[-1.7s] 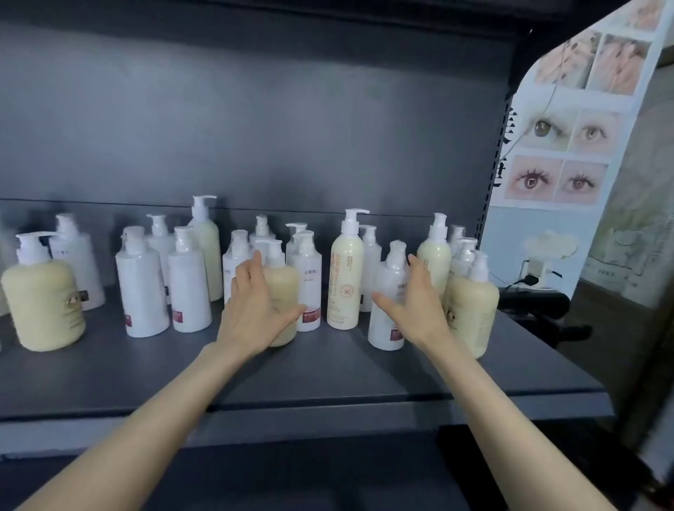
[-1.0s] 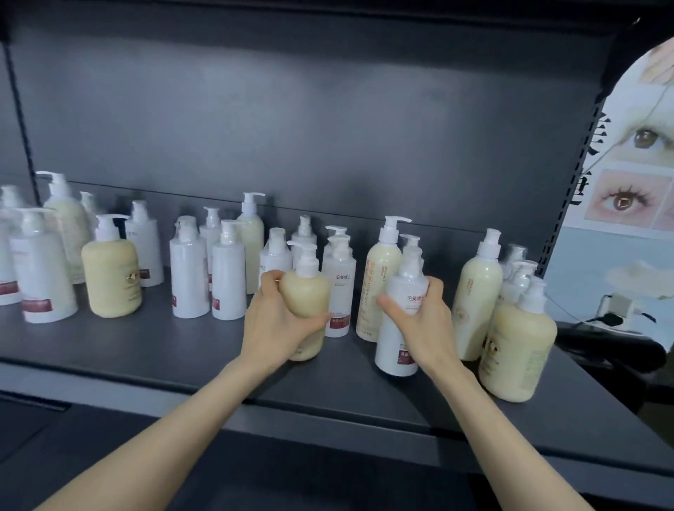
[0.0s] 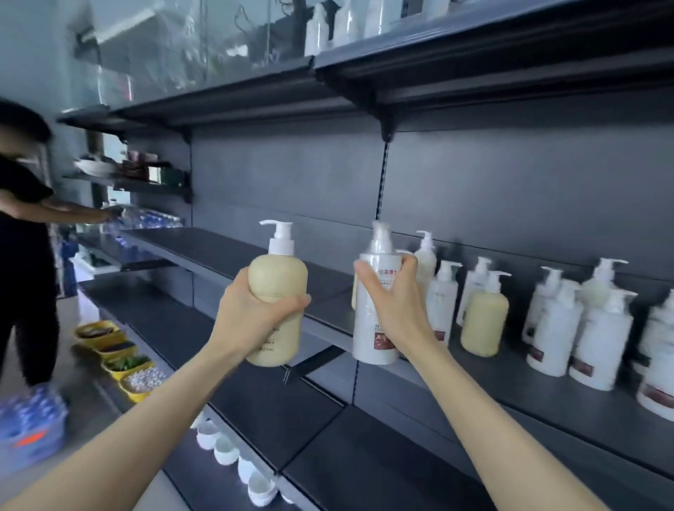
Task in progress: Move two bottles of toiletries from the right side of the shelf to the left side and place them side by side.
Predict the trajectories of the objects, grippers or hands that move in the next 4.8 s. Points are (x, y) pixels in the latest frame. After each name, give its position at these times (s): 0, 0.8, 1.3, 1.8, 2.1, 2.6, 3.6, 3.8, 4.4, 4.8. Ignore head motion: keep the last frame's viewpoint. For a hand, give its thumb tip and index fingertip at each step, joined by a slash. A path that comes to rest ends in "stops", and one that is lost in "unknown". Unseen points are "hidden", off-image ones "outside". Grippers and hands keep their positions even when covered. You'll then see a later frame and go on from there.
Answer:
squat yellow pump bottle: (276, 306) (192, 234) (194, 221) (213, 221) (220, 221) (223, 226) (203, 220) (197, 217) (200, 217) (203, 219)
white pump bottle with red label: (377, 306) (236, 230) (227, 222) (240, 224) (243, 228) (244, 228) stops
left hand: (311, 295)/(278, 269) (205, 223)/(194, 216) (197, 212)/(198, 209) (213, 212)/(218, 212) (216, 212)/(224, 212) (216, 217)/(225, 215) (192, 216)/(205, 210) (184, 214)/(197, 207) stops
right hand: (356, 258)/(383, 257) (226, 207)/(240, 211) (222, 204)/(233, 207) (234, 211)/(245, 211) (237, 216)/(248, 215) (236, 217)/(247, 216) (192, 204)/(197, 200) (187, 203)/(192, 199) (189, 205)/(192, 199) (192, 208)/(198, 202)

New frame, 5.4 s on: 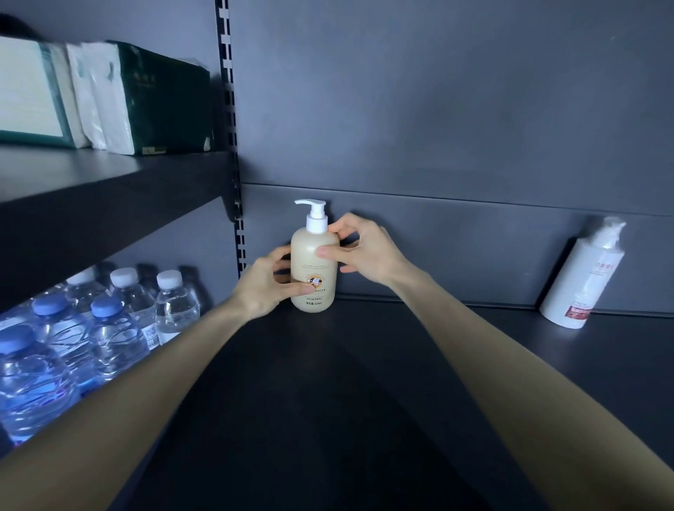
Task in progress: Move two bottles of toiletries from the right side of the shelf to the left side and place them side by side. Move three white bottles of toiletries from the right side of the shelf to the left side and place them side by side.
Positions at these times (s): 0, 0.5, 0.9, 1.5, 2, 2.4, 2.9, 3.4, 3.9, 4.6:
left hand: (313, 291)/(304, 253) (373, 288)/(359, 277) outside outside outside outside outside outside outside outside
right hand: (318, 251)/(323, 234) (433, 258)/(436, 239) outside outside outside outside outside outside outside outside

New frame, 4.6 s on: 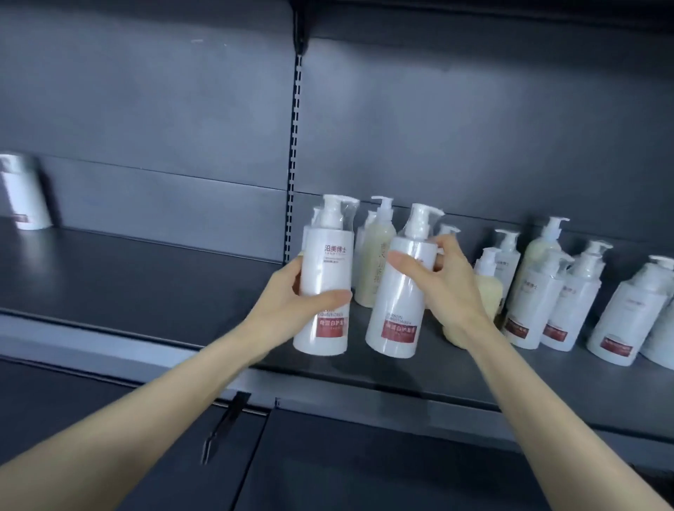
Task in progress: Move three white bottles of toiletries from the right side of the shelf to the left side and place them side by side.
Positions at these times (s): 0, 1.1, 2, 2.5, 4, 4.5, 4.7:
white pump bottle with red label: (324, 289) outside (44, 209) (53, 207) (54, 202) (54, 197) (54, 197)
white pump bottle with red label: (401, 294) (28, 209) (68, 209) (75, 209) (79, 206) stops
left hand: (345, 296)/(337, 267) outside (33, 215)/(34, 194) (38, 220)/(40, 211) (47, 215)/(32, 216) (32, 218)/(32, 220) (25, 214)/(38, 210)
right hand: (388, 253)/(413, 246) outside/(33, 177) (44, 188)/(71, 184) (55, 198)/(76, 182) (61, 196)/(80, 178) (61, 203)/(89, 177) (62, 207)/(90, 194)

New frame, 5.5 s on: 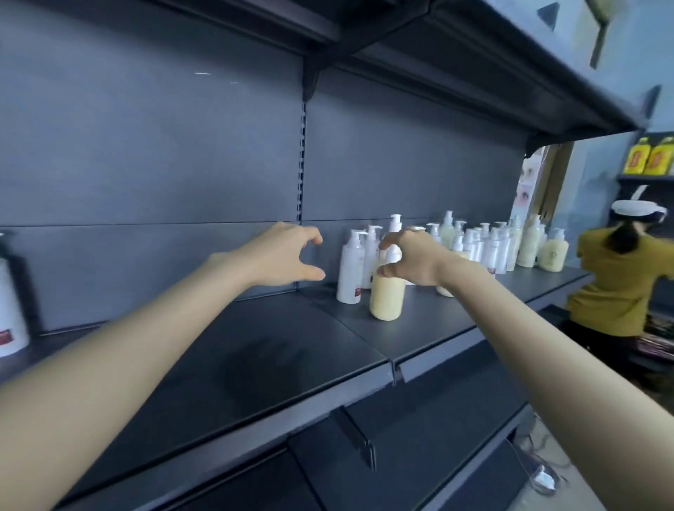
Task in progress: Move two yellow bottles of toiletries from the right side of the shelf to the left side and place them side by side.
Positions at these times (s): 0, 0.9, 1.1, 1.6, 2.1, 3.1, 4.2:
squat yellow pump bottle: (388, 292) (378, 293) (390, 289) (399, 285) (376, 283) hidden hidden
squat yellow pump bottle: (451, 274) (451, 274) (451, 274) (453, 271) (435, 266) outside hidden
left hand: (326, 270)/(323, 238) (418, 280)/(393, 257) (428, 275)/(410, 256) (445, 270)/(429, 253) (438, 265)/(413, 245) unknown
right hand: (377, 268)/(380, 244) (453, 271)/(456, 250) (458, 265)/(467, 244) (451, 263)/(454, 249) (425, 257)/(427, 241) outside unknown

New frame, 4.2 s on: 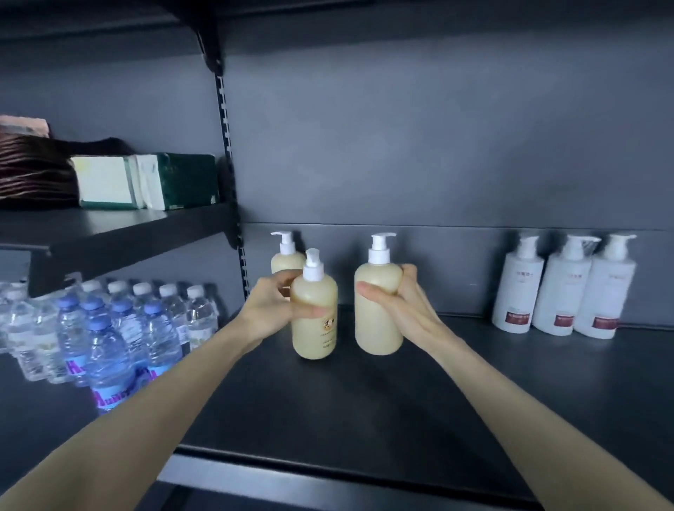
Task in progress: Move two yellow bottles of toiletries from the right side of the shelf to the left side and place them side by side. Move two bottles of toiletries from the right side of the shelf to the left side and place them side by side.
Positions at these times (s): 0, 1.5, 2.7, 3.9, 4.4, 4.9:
squat yellow pump bottle: (314, 314) (328, 284) stops
squat yellow pump bottle: (378, 307) (329, 307) (307, 308) stops
left hand: (330, 312)/(319, 276) (299, 334)/(303, 302) outside outside outside outside
right hand: (357, 283)/(379, 271) (307, 286)/(338, 275) outside outside outside outside

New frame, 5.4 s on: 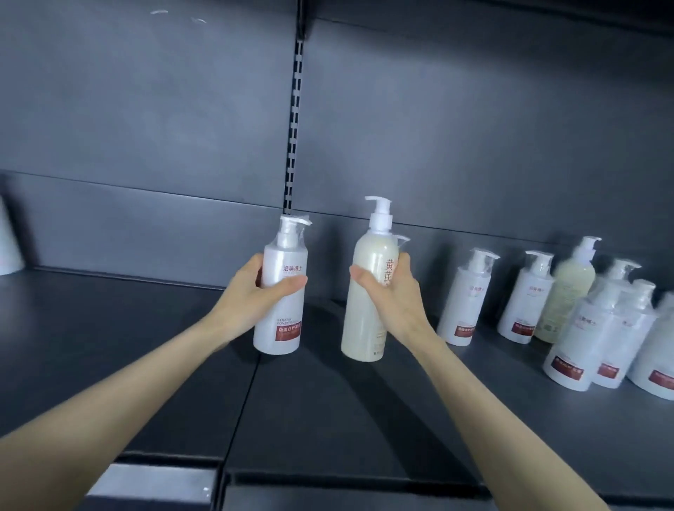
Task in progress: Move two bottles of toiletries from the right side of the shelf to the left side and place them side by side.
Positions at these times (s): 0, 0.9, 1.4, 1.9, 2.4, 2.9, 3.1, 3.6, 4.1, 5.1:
white pump bottle with red label: (281, 296) outside outside (23, 239) (33, 236) (22, 235) stops
tall cream pump bottle: (371, 293) outside (10, 241) (52, 227) (42, 229) (13, 236) outside outside outside outside
left hand: (302, 277)/(292, 265) outside outside (22, 233)/(15, 217) (22, 236)/(13, 215) (8, 235)/outside outside outside outside outside
right hand: (352, 266)/(379, 263) outside outside/(31, 215) (21, 203)/(68, 206) (13, 204)/(60, 207) outside/(32, 211) outside/(12, 207) outside outside outside

